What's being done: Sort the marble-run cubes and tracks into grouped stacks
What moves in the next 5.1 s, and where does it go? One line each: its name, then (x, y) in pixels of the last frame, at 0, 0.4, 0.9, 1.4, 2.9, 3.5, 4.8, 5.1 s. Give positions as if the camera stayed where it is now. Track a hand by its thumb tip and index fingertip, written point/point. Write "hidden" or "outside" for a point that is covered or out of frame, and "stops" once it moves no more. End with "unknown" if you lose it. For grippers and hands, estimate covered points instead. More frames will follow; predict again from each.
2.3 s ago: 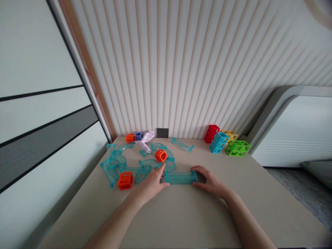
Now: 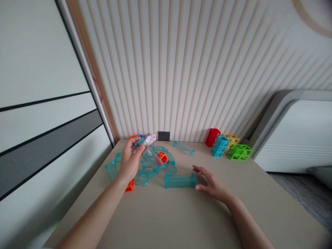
teal straight track: (148, 152) (178, 170) (179, 175) (181, 175) stops
left hand: (144, 144)/(140, 139) (168, 159)/(164, 155) (170, 178)/(166, 166) (167, 180)/(167, 166) (166, 182)/(166, 166) (164, 186)/(165, 165) (164, 186)/(165, 169) (164, 186)/(165, 169)
right hand: (195, 187)/(192, 167) (192, 188)/(192, 170) (194, 184)/(192, 171) (196, 181)/(193, 169) (193, 184)/(191, 173) (193, 186)/(191, 170) (192, 188)/(190, 178) (192, 188)/(190, 178)

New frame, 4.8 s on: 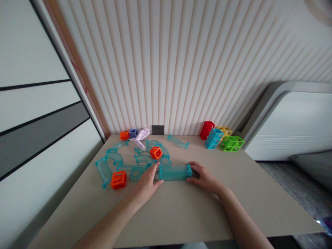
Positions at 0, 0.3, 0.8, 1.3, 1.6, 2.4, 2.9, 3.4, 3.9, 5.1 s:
teal straight track: (130, 168) (130, 168) (130, 168) (130, 168) (132, 168) (133, 165) (130, 166) (129, 165) (129, 164) (134, 161)
left hand: (159, 179)/(160, 163) (159, 179)/(159, 163) (159, 179)/(160, 163) (152, 169)/(155, 159) (147, 169)/(147, 164) (146, 165)/(149, 164) (147, 167)/(148, 167) (143, 169)/(147, 167) (142, 168)/(148, 165) (151, 164)/(152, 163)

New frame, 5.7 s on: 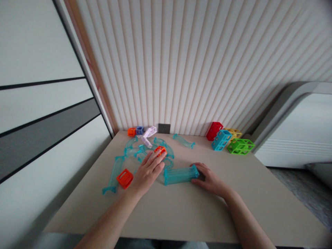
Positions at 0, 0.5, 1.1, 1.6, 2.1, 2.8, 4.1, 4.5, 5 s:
teal straight track: (148, 159) (150, 163) (144, 158) (142, 156) (135, 153) (165, 175) (181, 169) stops
left hand: (159, 166)/(165, 165) (162, 168)/(166, 168) (156, 163)/(160, 163) (155, 161)/(157, 156) (139, 155)/(133, 158) (145, 177)/(151, 169) (167, 176)/(167, 161) stops
right hand: (192, 180)/(190, 170) (192, 180)/(190, 170) (192, 180)/(189, 170) (192, 180)/(190, 171) (192, 180)/(190, 170) (203, 181)/(203, 162) (197, 173)/(194, 161) stops

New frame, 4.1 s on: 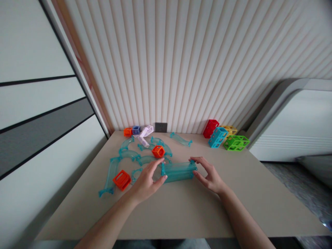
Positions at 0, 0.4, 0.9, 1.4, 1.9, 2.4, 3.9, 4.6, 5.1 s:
left hand: (165, 175)/(164, 160) (165, 179)/(165, 162) (165, 178)/(166, 162) (166, 180)/(164, 161) (166, 179)/(163, 167) (166, 178)/(163, 167) (163, 180)/(162, 168) (164, 179)/(161, 167) (164, 177)/(162, 165)
right hand: (195, 171)/(191, 159) (193, 173)/(191, 157) (193, 172)/(191, 159) (191, 176)/(188, 159) (193, 173)/(189, 161) (194, 173)/(189, 163) (192, 179)/(188, 169) stops

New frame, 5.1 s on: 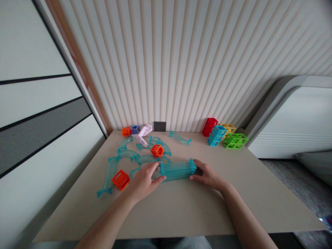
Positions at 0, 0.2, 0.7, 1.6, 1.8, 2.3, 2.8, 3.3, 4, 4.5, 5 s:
stack of teal straight tracks: (177, 174) (177, 174) (177, 174) (178, 173) (177, 173) (177, 173) (177, 173) (178, 173) (198, 170) (204, 167) (205, 163)
teal straight track: (177, 171) (177, 171) (177, 171) (178, 171) (177, 171) (177, 170) (177, 171) (178, 170) (198, 167) (204, 164) (205, 161)
teal straight track: (177, 167) (177, 167) (177, 167) (178, 167) (177, 167) (177, 167) (177, 167) (178, 167) (198, 164) (204, 161) (205, 158)
left hand: (163, 176)/(161, 164) (164, 175)/(162, 165) (163, 181)/(159, 169) (162, 181)/(159, 173) (162, 182)/(159, 172) (161, 181)/(160, 173) (162, 180)/(160, 173) (163, 180)/(162, 172) (184, 177)/(182, 172) (191, 174)/(188, 169) (193, 170)/(189, 165)
right hand: (189, 178)/(187, 169) (189, 178)/(187, 169) (189, 178)/(186, 170) (189, 179)/(186, 171) (190, 181)/(186, 169) (189, 178)/(188, 172) (189, 178)/(186, 169) (191, 177)/(187, 169) (210, 176)/(206, 166) (215, 172)/(211, 165) (216, 167)/(214, 166)

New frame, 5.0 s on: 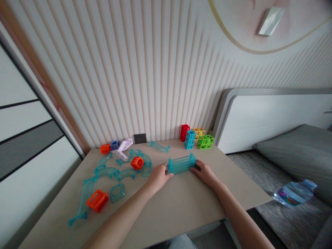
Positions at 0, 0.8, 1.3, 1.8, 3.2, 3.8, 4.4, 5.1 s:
stack of teal straight tracks: (182, 166) (182, 165) (183, 163) (184, 162) (178, 152) (175, 146) (173, 144) (173, 144)
teal straight track: (182, 164) (182, 162) (183, 161) (184, 160) (178, 150) (175, 144) (173, 142) (173, 142)
teal straight track: (182, 161) (182, 160) (183, 159) (184, 157) (178, 148) (175, 142) (173, 140) (173, 140)
teal sloped track: (160, 147) (160, 147) (160, 147) (160, 147) (155, 152) (155, 156) stops
left hand: (171, 175)/(168, 171) (172, 172)/(169, 168) (164, 163)/(167, 153) (167, 161)/(169, 149) (165, 166)/(165, 158) (166, 175)/(164, 167) (168, 181)/(165, 170) (166, 178)/(164, 172)
right hand: (191, 168)/(190, 168) (192, 166)/(195, 170) (194, 165)/(196, 170) (194, 164)/(196, 168) (188, 155)/(189, 158) (183, 150)/(184, 152) (181, 147)/(182, 148) (169, 150)/(184, 144)

